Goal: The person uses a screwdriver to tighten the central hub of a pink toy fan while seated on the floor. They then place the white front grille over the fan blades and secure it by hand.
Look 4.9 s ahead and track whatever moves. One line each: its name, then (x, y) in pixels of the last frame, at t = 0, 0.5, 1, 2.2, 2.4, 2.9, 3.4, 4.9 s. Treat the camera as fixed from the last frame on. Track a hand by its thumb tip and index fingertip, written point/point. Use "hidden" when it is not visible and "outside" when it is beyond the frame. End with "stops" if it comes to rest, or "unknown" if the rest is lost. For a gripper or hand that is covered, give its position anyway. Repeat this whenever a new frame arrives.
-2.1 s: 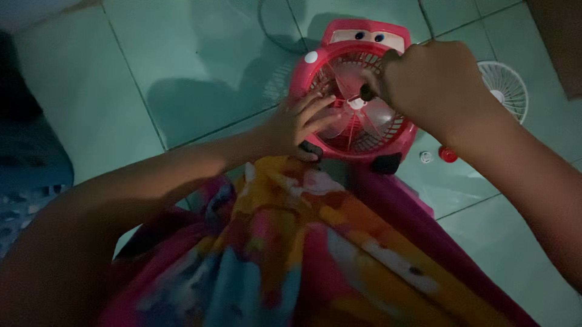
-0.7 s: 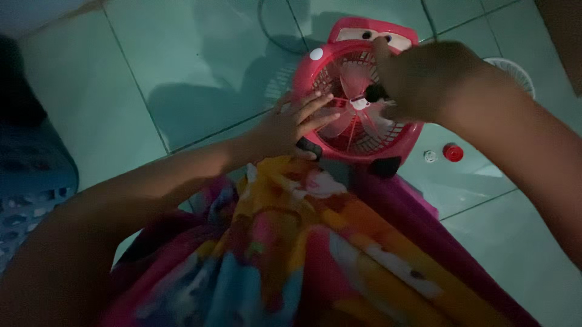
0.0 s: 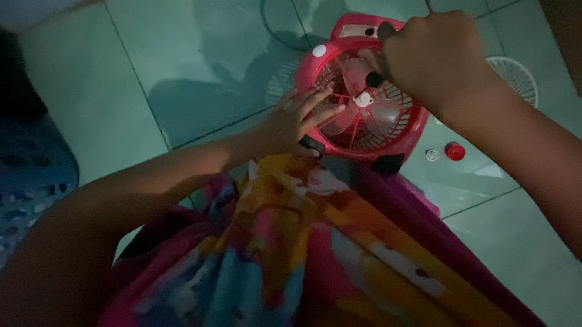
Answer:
right hand: (371, 65)/(400, 41) (400, 72)/(375, 26) (372, 80)/(391, 51) (379, 84)/(393, 43) (381, 89)/(394, 74) (379, 57)/(404, 39) (386, 104)/(394, 75) (373, 63)/(377, 59)

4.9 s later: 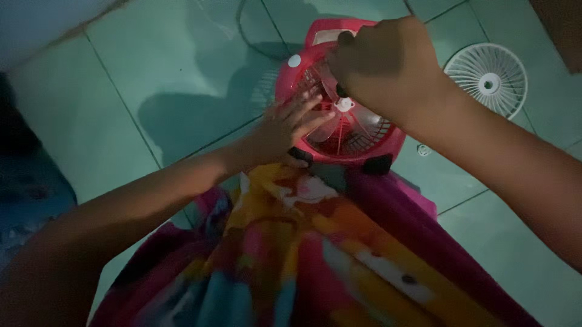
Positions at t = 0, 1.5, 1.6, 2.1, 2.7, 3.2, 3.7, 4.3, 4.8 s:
black and yellow screwdriver: (343, 89) (348, 91) (351, 89) (364, 78) (376, 74) (364, 91) (358, 77) (347, 80) (361, 89)
left hand: (306, 173)/(329, 118) (309, 172)/(328, 116) (310, 172)/(327, 117) (310, 171)/(326, 117) (309, 170)/(330, 123) (301, 181)/(318, 144) (304, 156)/(313, 144) (299, 162)/(322, 139) (304, 175)/(315, 141)
right hand: (349, 70)/(353, 65) (335, 79)/(353, 46) (334, 75)/(351, 56) (387, 87)/(391, 46) (387, 91)/(395, 57) (366, 78)/(388, 53) (364, 93)/(356, 59) (344, 93)/(346, 73) (348, 73)/(404, 75)

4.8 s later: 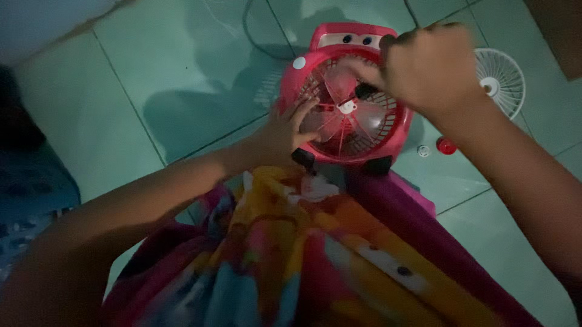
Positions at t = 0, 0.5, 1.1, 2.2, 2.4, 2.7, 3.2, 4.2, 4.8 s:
black and yellow screwdriver: (367, 88) (366, 78) (351, 86) (356, 71) (363, 83) (360, 84) (366, 77) (364, 85) (359, 82)
left hand: (307, 174)/(318, 140) (308, 173)/(325, 140) (306, 147)/(332, 130) (314, 169)/(328, 125) (314, 161)/(327, 122) (312, 167)/(324, 125) (313, 168)/(323, 122) (304, 158)/(328, 120) (315, 149)/(326, 115)
right hand: (354, 72)/(410, 75) (376, 88)/(382, 36) (339, 61)/(368, 44) (344, 69)/(358, 40) (368, 87)/(389, 53) (361, 68)/(380, 48) (389, 86)/(380, 46) (373, 96)/(382, 54) (372, 87)/(385, 78)

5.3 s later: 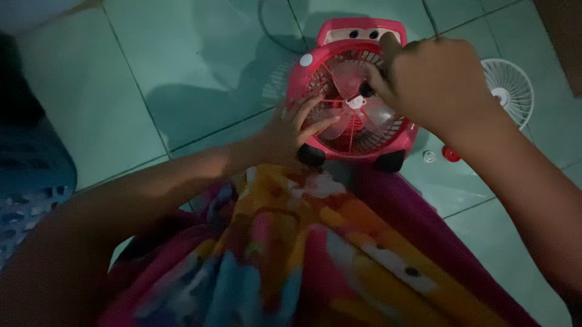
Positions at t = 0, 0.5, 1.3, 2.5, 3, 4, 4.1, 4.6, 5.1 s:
black and yellow screwdriver: (368, 88) (371, 86) (372, 69) hidden (371, 91) (372, 70) (368, 74) (370, 87) (370, 89)
left hand: (319, 162)/(332, 119) (319, 164)/(329, 110) (306, 163)/(326, 114) (312, 165)/(327, 113) (306, 162)/(325, 114) (312, 168)/(325, 115) (317, 163)/(327, 114) (304, 155)/(326, 119) (309, 171)/(324, 115)
right hand: (372, 72)/(396, 53) (375, 97)/(380, 46) (367, 88)/(390, 45) (368, 97)/(389, 94) (392, 99)/(393, 62) (379, 82)/(373, 49) (367, 74)/(380, 46) (391, 95)/(393, 57) (377, 79)/(419, 79)

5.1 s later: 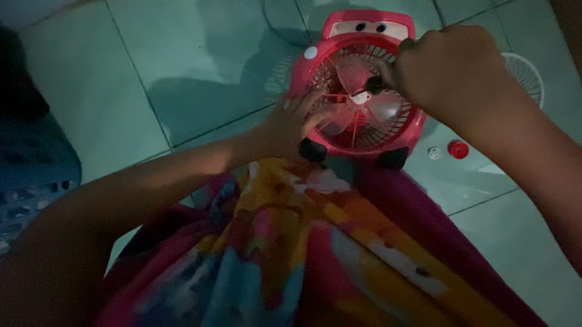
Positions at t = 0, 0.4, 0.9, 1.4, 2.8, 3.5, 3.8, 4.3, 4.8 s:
black and yellow screwdriver: (376, 84) (384, 68) (371, 79) (369, 80) (362, 80) (366, 78) (368, 77) (371, 75) (377, 81)
left hand: (313, 168)/(328, 111) (315, 160)/(331, 111) (307, 143)/(332, 113) (312, 154)/(332, 113) (313, 161)/(332, 113) (318, 159)/(331, 110) (311, 155)/(333, 114) (314, 151)/(333, 114) (323, 159)/(333, 112)
right hand: (383, 74)/(427, 74) (403, 80)/(408, 38) (370, 62)/(404, 47) (397, 83)/(353, 43) (393, 76)/(399, 71) (377, 75)/(373, 77) (366, 80)/(378, 47) (382, 78)/(378, 50) (396, 71)/(390, 68)

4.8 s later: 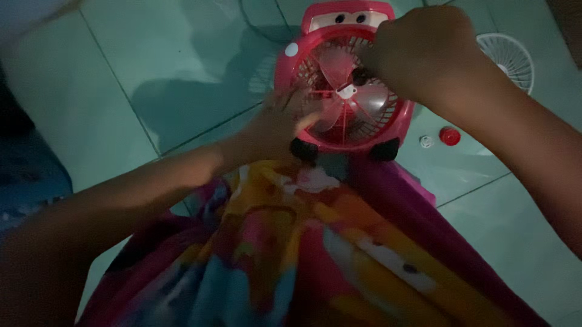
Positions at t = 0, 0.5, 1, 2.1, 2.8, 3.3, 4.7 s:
black and yellow screwdriver: (363, 74) (354, 75) (352, 76) (349, 75) (344, 61) (362, 71) (342, 80)
left hand: (314, 156)/(322, 107) (299, 166)/(316, 112) (302, 165)/(317, 112) (286, 140)/(317, 115) (300, 162)/(319, 113) (307, 164)/(319, 106) (299, 164)/(323, 110)
right hand: (381, 63)/(375, 60) (368, 69)/(356, 34) (350, 70)/(391, 65) (367, 68)/(363, 55) (341, 97)/(362, 72) (370, 83)/(392, 44) (365, 83)/(341, 50)

